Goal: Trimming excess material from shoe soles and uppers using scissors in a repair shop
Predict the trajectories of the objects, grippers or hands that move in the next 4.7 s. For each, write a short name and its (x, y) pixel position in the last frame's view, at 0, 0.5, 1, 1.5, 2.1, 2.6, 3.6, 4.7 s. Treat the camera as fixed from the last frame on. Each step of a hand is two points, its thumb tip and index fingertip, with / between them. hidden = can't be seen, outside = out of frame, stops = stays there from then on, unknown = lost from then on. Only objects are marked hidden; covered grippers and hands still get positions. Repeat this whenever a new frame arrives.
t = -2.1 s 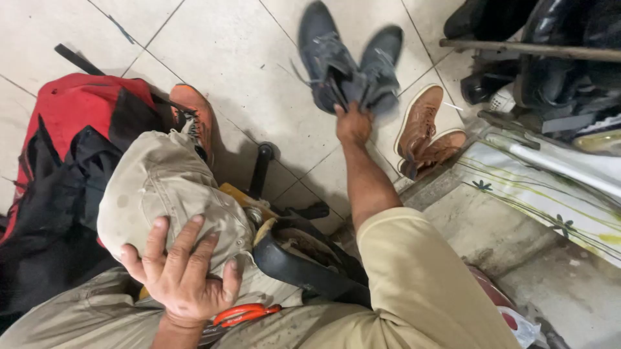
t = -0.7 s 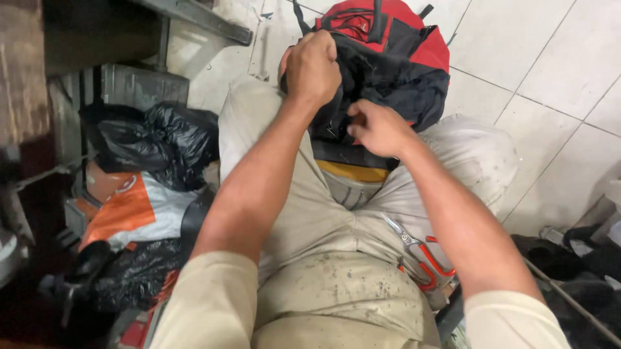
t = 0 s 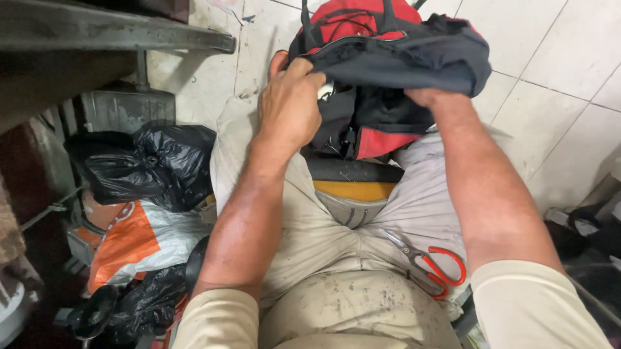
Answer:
red and black backpack: (378, 78) (379, 63) (370, 78) (365, 112) stops
orange-handled scissors: (424, 262) (424, 262) (424, 262) (424, 262) (411, 273) (468, 326) (507, 288) (499, 274)
black sneaker with white sole: hidden hidden (382, 111) (526, 230) (392, 261) (390, 241) (421, 280) (434, 300)
left hand: (303, 98)/(324, 86) (302, 75)/(316, 23) (276, 62)/(264, 10) (412, 277)/(423, 206) (354, 275)/(363, 244) (415, 276)/(425, 223) (472, 302)/(479, 288) (485, 322)/(480, 321)
right hand: (403, 60)/(394, 57) (387, 59)/(382, 47) (411, 98)/(399, 78) (484, 206)/(487, 187) (415, 309)/(414, 304) outside/(487, 321) (508, 312)/(534, 322) (527, 296)/(525, 298)

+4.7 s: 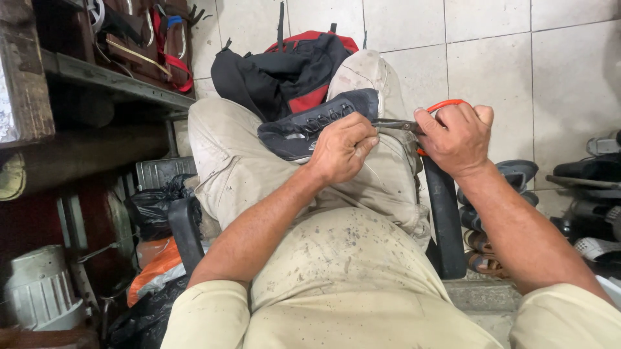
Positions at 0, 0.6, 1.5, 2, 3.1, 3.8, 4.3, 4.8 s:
orange-handled scissors: (419, 128) (461, 115) (410, 150) (418, 156) (418, 150) (436, 137) (402, 106) (365, 108)
black sneaker with white sole: (318, 126) (324, 130) (300, 141) (297, 140) (320, 141) (329, 147) (331, 154) (310, 138)
left hand: (377, 135)/(378, 139) (356, 120)/(346, 70) (360, 144)/(363, 137) (356, 133)/(358, 136) (250, 125)/(230, 110) (232, 142)/(247, 122) (280, 172)/(289, 145) (272, 143)/(276, 137)
right hand: (424, 115)/(419, 114) (436, 122)/(460, 108) (385, 160)/(401, 138) (431, 162)/(424, 153) (395, 157)/(409, 135) (412, 141)/(419, 125) (379, 118)/(386, 97) (335, 130)/(361, 99)

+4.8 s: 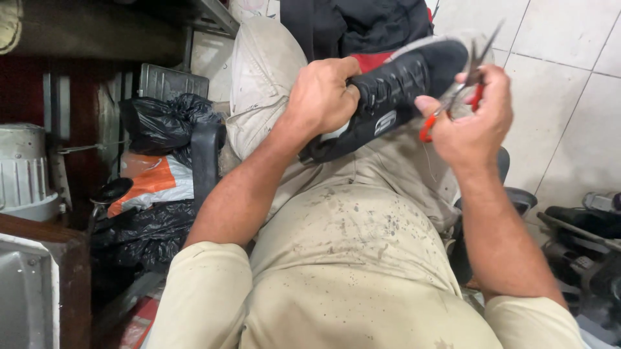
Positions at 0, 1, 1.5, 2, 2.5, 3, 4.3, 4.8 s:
red and black backpack: (354, 27) (354, 27) (354, 27) (354, 27) (354, 27) (354, 27) (361, 22) (352, 2)
orange-handled scissors: (464, 87) (418, 100) (468, 69) (433, 172) (419, 170) stops
black sneaker with white sole: (388, 99) (385, 94) (397, 93) (410, 81) (438, 53) (565, 104) (518, 163) (518, 163)
left hand: (344, 90)/(349, 85) (369, 98)/(369, 85) (387, 88)/(382, 65) (344, 84)/(346, 79) (403, 59)/(386, 50) (474, 110)/(489, 73) (325, 18)/outside (320, 56)/(320, 62)
right hand: (419, 99)/(471, 75) (410, 97)/(425, 78) (453, 81)/(462, 59) (436, 186)/(432, 147) (419, 153)/(470, 106) (591, 144)/outside (525, 105)/(545, 89) (352, 38)/(347, 31)

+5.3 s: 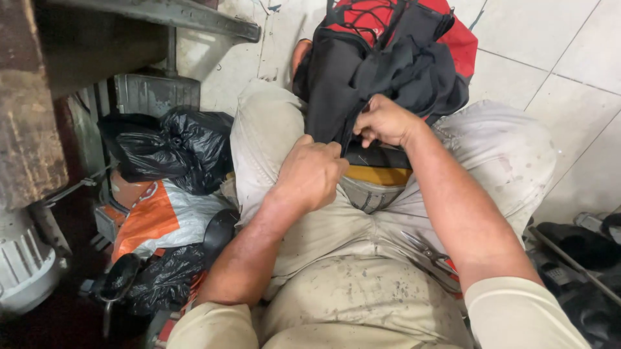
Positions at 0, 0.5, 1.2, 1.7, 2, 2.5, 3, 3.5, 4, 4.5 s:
red and black backpack: (388, 68) (386, 70) (389, 74) (388, 77) (382, 57) (382, 49) stops
orange-handled scissors: (439, 262) (439, 262) (439, 262) (439, 262) (439, 262) (439, 262) (431, 265) (437, 275) (490, 286) (473, 241)
black sneaker with white sole: hidden hidden hidden (354, 82) (427, 123) (453, 260) (402, 250) (403, 227) stops
left hand: (333, 174)/(332, 179) (327, 116)/(327, 121) (310, 57)/(321, 41) (338, 45)/(329, 59) (309, 25)/(302, 34) (394, 190)/(411, 168) (431, 248)/(473, 229) (478, 243)/(499, 213) (518, 221)/(509, 220) (514, 225)/(505, 224)
right hand: (355, 130)/(354, 131) (370, 153)/(369, 153) (357, 158)/(363, 153) (360, 78)/(375, 71) (489, 114)/(494, 101) outside (442, 297)/(445, 287) (458, 310)/(461, 296) (483, 323)/(511, 293) (471, 271)/(495, 258)

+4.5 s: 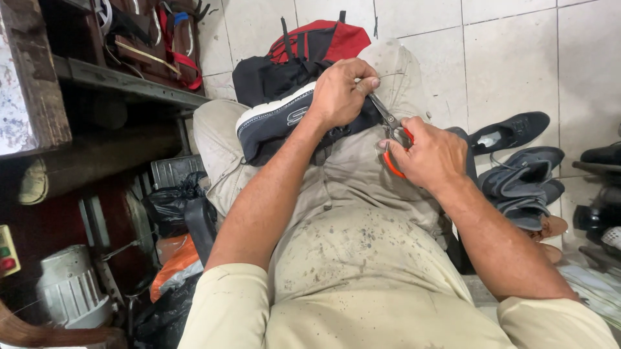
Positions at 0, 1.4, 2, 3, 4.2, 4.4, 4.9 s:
orange-handled scissors: (393, 131) (432, 141) (435, 166) (413, 140) (388, 196) (384, 196) (387, 210)
black sneaker with white sole: (303, 121) (306, 113) (310, 118) (306, 117) (258, 126) (234, 123) (233, 124)
left hand: (375, 81)/(372, 85) (368, 134)/(370, 85) (381, 140)/(382, 105) (371, 122)/(370, 124) (294, 135)/(262, 77) (277, 130)/(225, 66) (270, 122)/(232, 79)
right hand: (383, 142)/(405, 127) (426, 156)/(445, 131) (425, 174)/(438, 149) (421, 135)/(421, 135) (395, 202)/(385, 181) (392, 204)/(382, 184) (375, 191)/(361, 164)

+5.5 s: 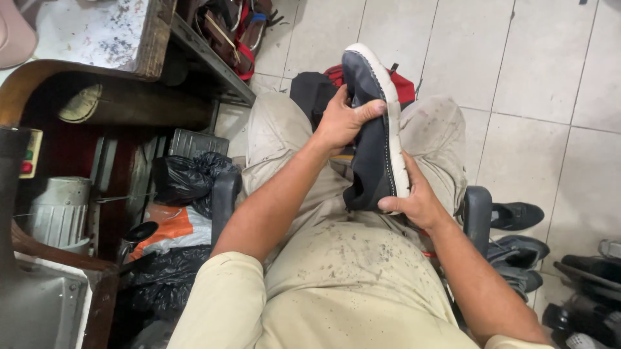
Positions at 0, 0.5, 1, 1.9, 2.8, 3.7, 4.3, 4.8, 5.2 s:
red and black backpack: (332, 92) (332, 92) (332, 92) (332, 92) (332, 92) (332, 92) (332, 92) (355, 111) (351, 115)
black sneaker with white sole: (374, 131) (374, 142) (376, 137) (431, 128) (452, 140) (465, 198) (520, 207) stops
left hand: (390, 105)/(367, 88) (384, 105)/(360, 115) (377, 157)/(373, 120) (425, 166)/(423, 113) (435, 126)/(439, 117) (314, 162)/(314, 148) (315, 126)/(316, 113) (346, 145)/(354, 136) (359, 170)/(362, 171)
right hand: (380, 203)/(397, 147) (383, 191)/(382, 164) (379, 195)/(389, 154) (444, 174)/(453, 145) (465, 176)/(473, 155) (486, 206)/(485, 208) (483, 172)/(490, 167) (414, 137)/(415, 120) (339, 142)/(340, 143)

